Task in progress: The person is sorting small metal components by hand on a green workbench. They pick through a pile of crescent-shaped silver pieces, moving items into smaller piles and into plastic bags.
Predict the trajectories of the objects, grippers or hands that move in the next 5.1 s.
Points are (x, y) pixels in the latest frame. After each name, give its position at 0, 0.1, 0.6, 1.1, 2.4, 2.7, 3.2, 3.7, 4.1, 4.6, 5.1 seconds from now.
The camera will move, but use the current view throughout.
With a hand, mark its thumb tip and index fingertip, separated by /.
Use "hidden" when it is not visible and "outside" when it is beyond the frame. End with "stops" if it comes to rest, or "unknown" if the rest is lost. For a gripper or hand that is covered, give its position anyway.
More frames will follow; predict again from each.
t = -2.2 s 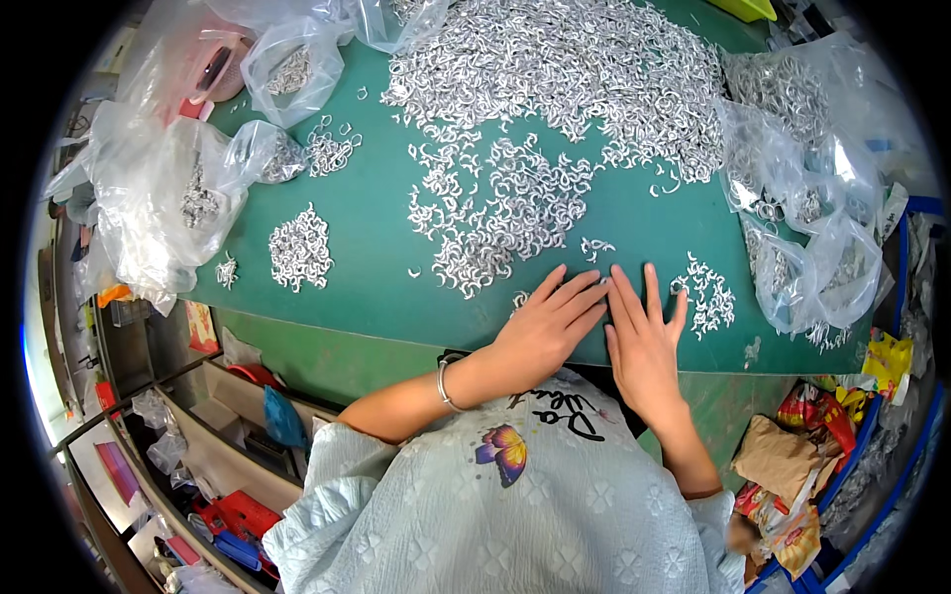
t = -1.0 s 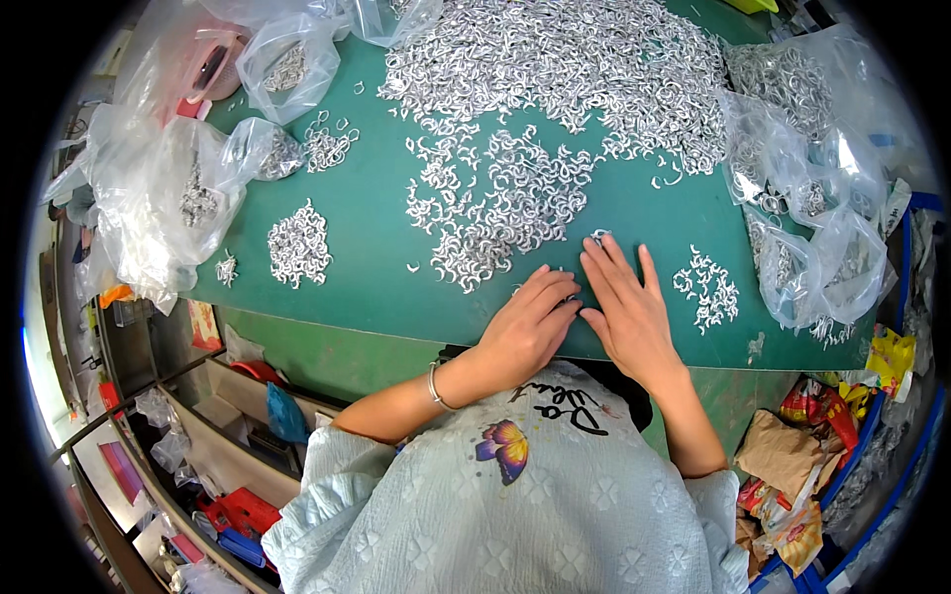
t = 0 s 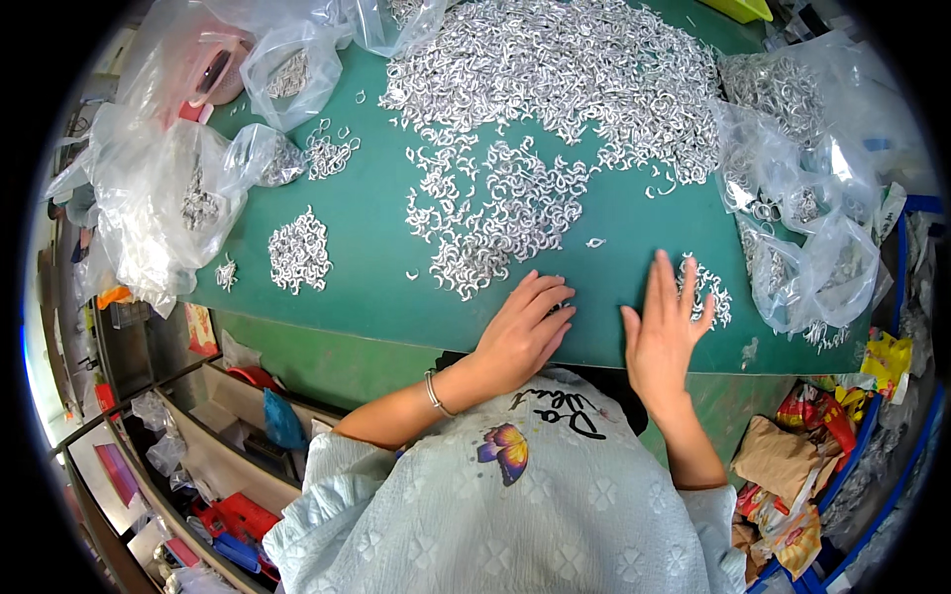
handful of silver crescent pieces: (560, 306) (559, 306) (548, 298) (548, 299) (525, 314) (516, 334) (504, 363) (310, 241) hidden hidden hidden
left hand: (562, 331)/(574, 311) (563, 329)/(575, 311) (555, 321)/(569, 308) (554, 321)/(568, 308) (515, 323)/(562, 344) (489, 304)/(550, 316) (524, 327)/(537, 336) (297, 225)/(318, 245) (340, 225)/(334, 219) (474, 257)/(474, 232) (471, 236)/(471, 198)
right hand: (627, 310)/(654, 265) (604, 288)/(620, 245) (588, 249)/(595, 234) (735, 215)/(743, 212) (537, 355)/(519, 308) (524, 364)/(505, 318) (521, 396)/(507, 383) (551, 317)/(539, 306) (502, 306)/(479, 259) (581, 263)/(581, 223) (585, 277)/(582, 243)

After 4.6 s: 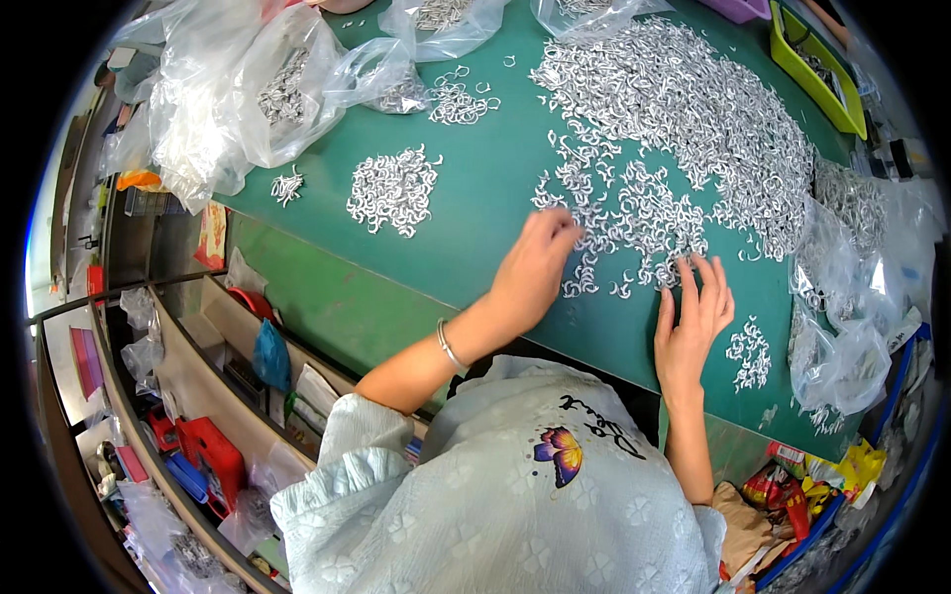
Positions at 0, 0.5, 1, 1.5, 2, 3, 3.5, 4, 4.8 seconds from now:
left hand: (571, 259)/(583, 236) (572, 237)/(588, 202) (596, 320)/(620, 294) (607, 327)/(629, 296) (612, 317)/(634, 287) (601, 322)/(634, 305) (603, 321)/(634, 306) (595, 320)/(622, 307) (614, 333)/(627, 315)
right hand: (662, 295)/(676, 261) (661, 309)/(671, 279) (610, 367)/(627, 314) (641, 374)/(666, 328) (631, 367)/(650, 323) (642, 346)/(663, 306) (665, 340)/(695, 304) (618, 362)/(646, 311) (622, 373)/(642, 332)

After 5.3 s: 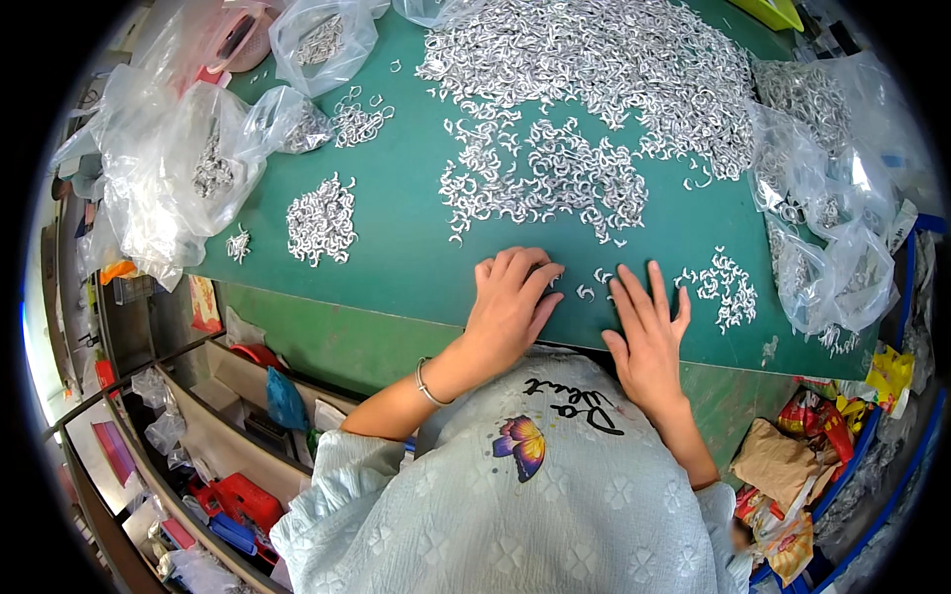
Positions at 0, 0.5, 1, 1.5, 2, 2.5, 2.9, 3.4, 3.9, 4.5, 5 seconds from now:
left hand: (551, 298)/(558, 276) (541, 293)/(554, 266) (545, 290)/(553, 259) (549, 287)/(554, 267) (548, 291)/(554, 273) (535, 300)/(528, 258) (528, 296)/(526, 264) (532, 299)/(532, 289) (534, 308)/(538, 293) (523, 292)/(528, 282) (512, 273)/(517, 268)

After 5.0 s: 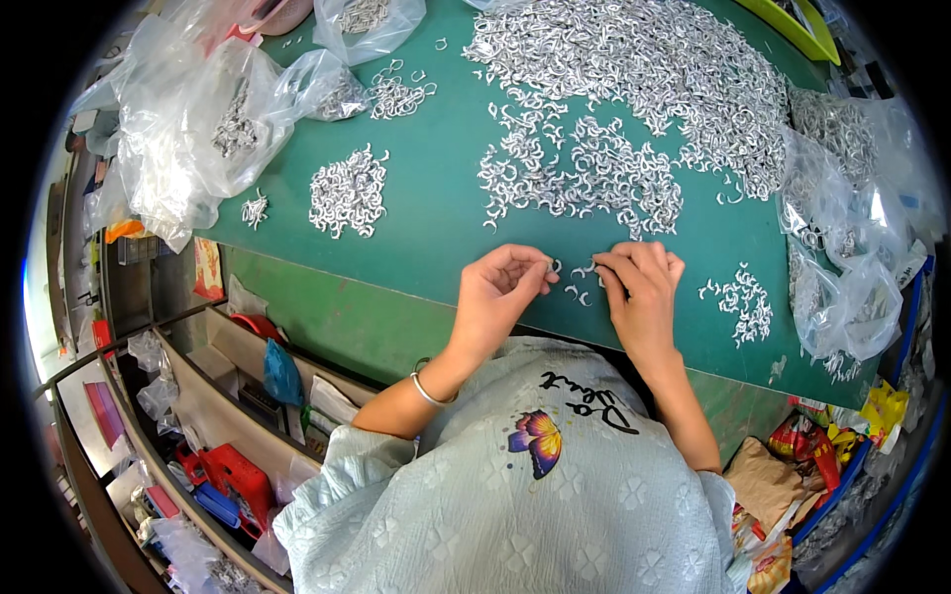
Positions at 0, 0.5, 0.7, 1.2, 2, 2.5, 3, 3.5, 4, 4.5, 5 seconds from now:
small cluster of silver crescent pieces: (576, 285) (576, 285) (576, 285) (563, 277) (552, 264) (559, 261) hidden hidden hidden hidden hidden
left hand: (542, 266)/(548, 261) (591, 306)/(593, 278) (569, 294)/(574, 257) (572, 297)/(576, 269) (553, 287)/(563, 270) (572, 281)/(584, 265) (613, 265)/(638, 232) (601, 276)/(617, 253) (591, 282)/(599, 260) (566, 279)/(575, 263) (588, 281)/(602, 259)
right hand: (605, 268)/(603, 258) (597, 313)/(601, 297) (629, 299)/(631, 288) (612, 298)/(613, 292) (678, 279)/(687, 264) (619, 303)/(634, 259) (639, 267)/(659, 221) (655, 317)/(674, 275) (646, 312)/(664, 269) (635, 322)/(653, 275) (612, 334)/(624, 292)

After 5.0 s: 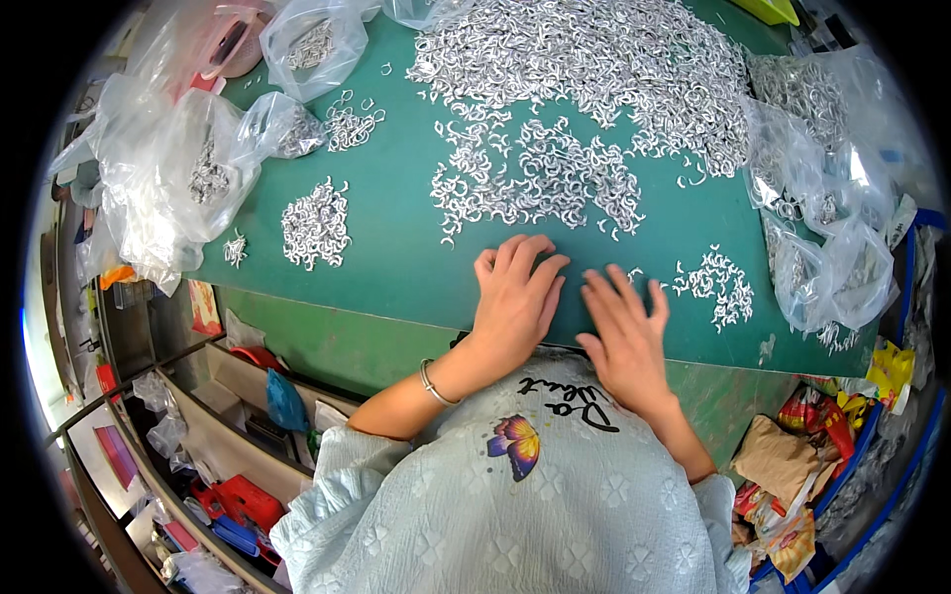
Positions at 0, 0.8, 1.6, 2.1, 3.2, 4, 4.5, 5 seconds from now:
left hand: (554, 284)/(565, 261) (557, 288)/(564, 272) (567, 292)/(577, 270) (588, 302)/(599, 283) (574, 282)/(589, 256) (560, 290)/(573, 270) (575, 294)/(596, 266) (553, 293)/(567, 273)
right hand: (586, 334)/(593, 291) (603, 276)/(622, 227) (599, 308)/(598, 262) (618, 292)/(633, 237) (633, 293)/(656, 251) (612, 295)/(615, 252) (604, 313)/(605, 268) (617, 310)/(623, 261)

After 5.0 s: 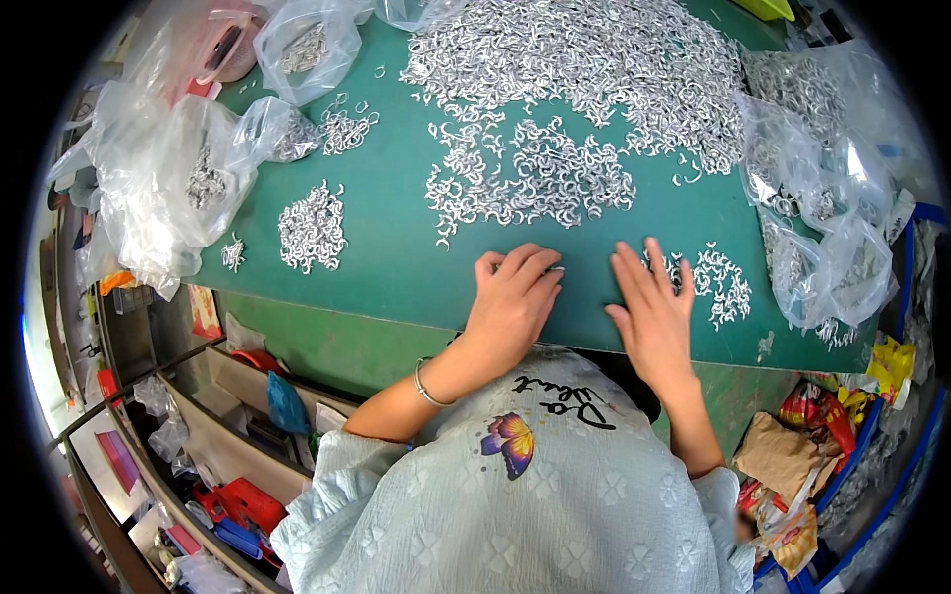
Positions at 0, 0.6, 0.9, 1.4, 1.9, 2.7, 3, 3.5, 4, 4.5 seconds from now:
left hand: (548, 293)/(561, 273) (539, 287)/(547, 272) (551, 281)/(562, 265) (535, 284)/(544, 270) (568, 278)/(589, 246) (573, 288)/(591, 260) (578, 286)/(592, 264) (574, 286)/(591, 257) (579, 296)/(587, 284) (579, 298)/(597, 276)
right hand: (613, 309)/(618, 259) (639, 309)/(665, 257) (596, 240)/(607, 183) (595, 332)/(615, 267) (608, 327)/(627, 270) (612, 320)/(618, 268) (604, 303)/(604, 253) (609, 309)/(616, 258) (632, 319)/(638, 274) (608, 331)/(606, 299)

